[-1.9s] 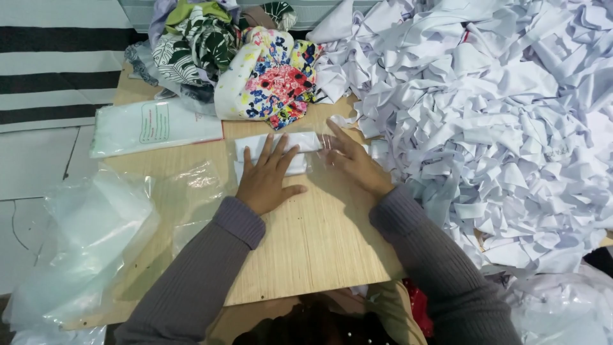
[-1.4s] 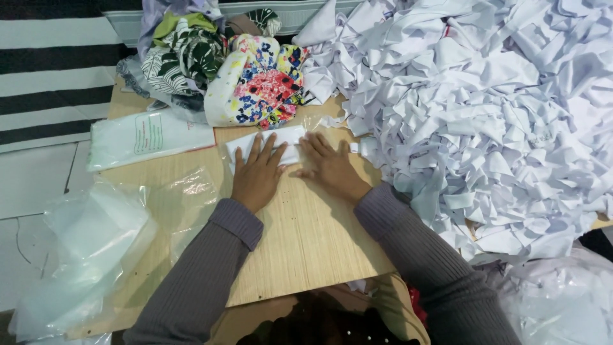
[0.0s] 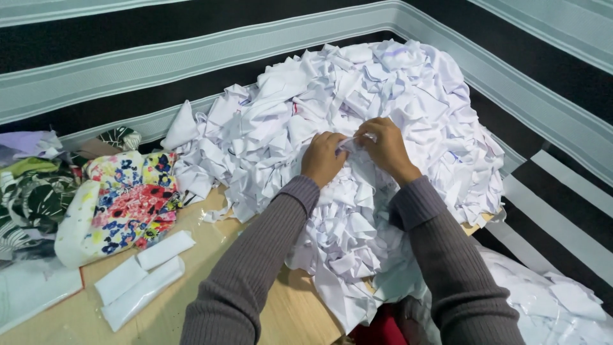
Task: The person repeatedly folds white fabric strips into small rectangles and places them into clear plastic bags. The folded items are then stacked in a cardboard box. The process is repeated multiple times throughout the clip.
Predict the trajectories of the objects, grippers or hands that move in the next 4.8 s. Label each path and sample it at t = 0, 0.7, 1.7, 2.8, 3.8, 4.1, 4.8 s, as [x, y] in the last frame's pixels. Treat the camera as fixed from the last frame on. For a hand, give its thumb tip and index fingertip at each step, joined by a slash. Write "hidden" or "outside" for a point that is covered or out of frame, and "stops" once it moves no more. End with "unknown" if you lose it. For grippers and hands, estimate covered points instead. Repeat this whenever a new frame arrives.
long white fabric strip: [349, 143] [370, 130] [82, 331] outside [138, 337] [138, 338] [133, 338]
left hand: [342, 153]/[344, 140] [320, 142]/[315, 140] [5, 289]/outside [154, 298]/[151, 283] [137, 327]/[139, 318] [146, 318]/[147, 310] [136, 326]/[129, 320]
right hand: [360, 140]/[357, 136] [414, 103]/[413, 104] [270, 205]/[272, 205] [181, 316]/[197, 285] [243, 260]/[231, 249] [238, 270]/[229, 248] [252, 266]/[242, 239]

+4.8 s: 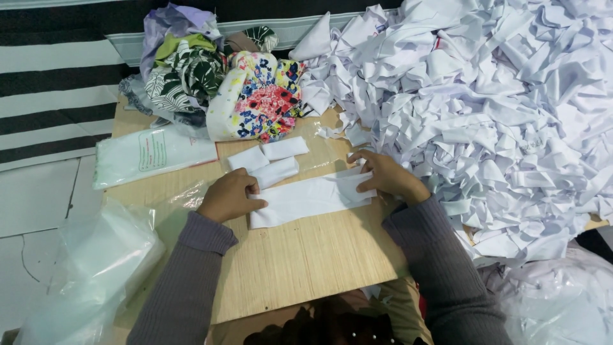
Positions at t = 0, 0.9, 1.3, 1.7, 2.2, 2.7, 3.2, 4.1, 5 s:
long white fabric strip: [309, 197] [307, 196] [308, 196] [312, 194] [322, 201] [394, 172] stops
short white fabric strip: hidden hidden hidden hidden hidden hidden [475, 97] [491, 87] [328, 161]
left hand: [263, 204]/[255, 198] [260, 205]/[249, 190] [257, 204]/[244, 197] [260, 205]/[250, 185] [255, 219]/[260, 193] [408, 140]/[406, 133] [465, 101]/[469, 90] [457, 64]/[448, 67] [282, 166]/[278, 157]
right hand: [360, 189]/[353, 164] [355, 186]/[363, 183] [348, 182]/[354, 167] [350, 175]/[353, 168] [356, 184]/[352, 165] [466, 116]/[467, 107] [484, 100]/[485, 94] [538, 97]/[536, 87] [370, 148]/[367, 134]

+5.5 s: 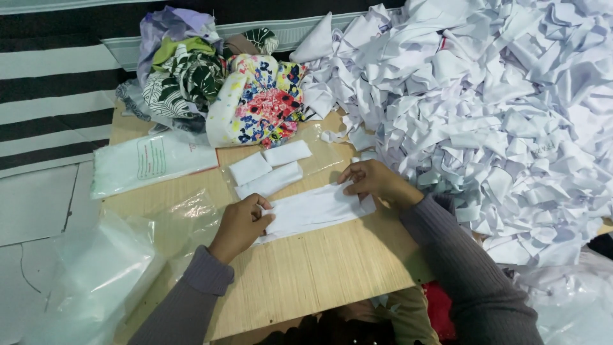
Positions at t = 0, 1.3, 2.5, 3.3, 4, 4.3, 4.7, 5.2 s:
long white fabric strip: [308, 217] [301, 213] [267, 223] [281, 211] [285, 209] stops
short white fabric strip: [312, 206] [313, 203] [294, 207] [299, 202] stops
left hand: [271, 218]/[270, 213] [302, 231]/[303, 218] [330, 250]/[333, 227] [342, 256]/[340, 219] [341, 255]/[339, 219] [343, 256]/[336, 222] [342, 255]/[335, 223] [342, 260]/[342, 233]
right hand: [342, 196]/[339, 183] [350, 199]/[359, 187] [336, 183]/[328, 175] [344, 190]/[355, 187] [348, 197]/[350, 178] [342, 195]/[341, 180] [334, 190]/[334, 185] [330, 193]/[345, 193]

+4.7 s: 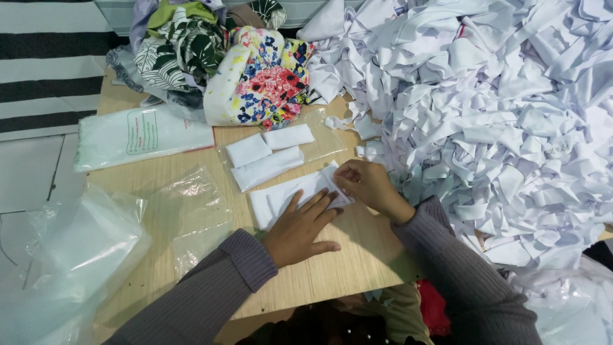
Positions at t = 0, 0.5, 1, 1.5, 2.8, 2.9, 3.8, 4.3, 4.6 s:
long white fabric strip: [289, 196] [293, 196] [292, 194] [292, 192] [319, 188] stops
left hand: [341, 247]/[337, 214] [342, 252]/[343, 225] [339, 240]/[339, 208] [339, 244]/[338, 211] [325, 216]/[321, 189] [325, 216]/[320, 190] [321, 211]/[318, 189] [320, 212]/[317, 198] [322, 209]/[315, 199]
right hand: [337, 180]/[337, 175] [333, 183]/[348, 184] [331, 180]/[348, 185] [332, 189]/[343, 184] [329, 185]/[336, 184] [326, 186]/[337, 186] [328, 183]/[333, 179] [328, 181]/[342, 177] [326, 186]/[336, 178]

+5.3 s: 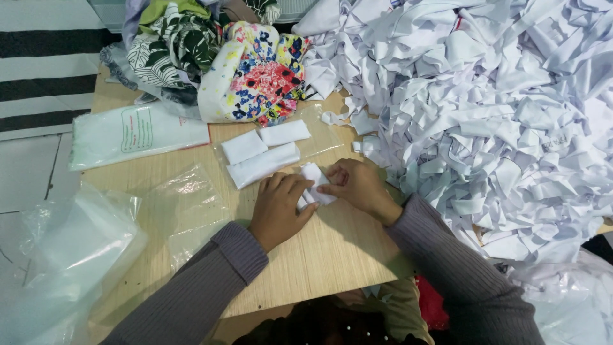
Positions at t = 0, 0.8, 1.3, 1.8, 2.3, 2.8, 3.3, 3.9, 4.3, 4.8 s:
long white fabric strip: [315, 184] [314, 182] [313, 186] [311, 186] [315, 187] [313, 183] [376, 127] [365, 139] [350, 152] [336, 163]
left hand: [315, 204]/[312, 183] [309, 202]/[308, 189] [306, 200]/[306, 196] [298, 192]/[294, 168] [315, 189]/[308, 177] [311, 188]/[305, 177] [277, 171]/[285, 154] [326, 188]/[308, 185] [314, 178]/[307, 183] [315, 172]/[310, 177]
right hand: [322, 186]/[331, 177] [320, 191]/[323, 181] [320, 187]/[324, 182] [312, 195]/[323, 188] [315, 195]/[321, 182] [315, 191]/[313, 171] [380, 130]/[382, 116] [366, 142]/[367, 127] [354, 151]/[352, 139] [338, 161]/[341, 151]

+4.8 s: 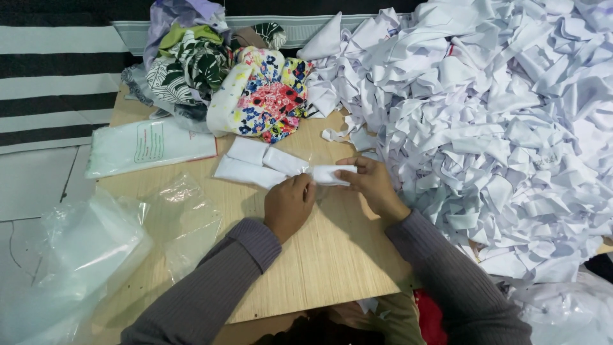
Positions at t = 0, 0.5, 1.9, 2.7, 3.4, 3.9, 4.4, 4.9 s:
clear plastic bag of folded white fabric: [268, 167] [272, 173] [275, 187] [313, 191] [317, 214] [314, 217] [310, 226] [300, 234]
long white fabric strip: [332, 175] [321, 185] [307, 203] [333, 180] [327, 190] [324, 194] [322, 200] [309, 209]
left hand: [312, 183]/[307, 188] [322, 191]/[315, 196] [322, 192]/[309, 163] [324, 149]/[312, 150] [293, 165]/[291, 163] [284, 164]/[287, 155] [298, 187]/[296, 175] [296, 209]/[288, 187]
right hand: [334, 173]/[338, 164] [320, 188]/[309, 182] [340, 183]/[337, 175] [348, 148]/[348, 146] [330, 158]/[339, 146] [316, 193]/[311, 163] [324, 197]/[323, 182] [305, 201]/[308, 195]

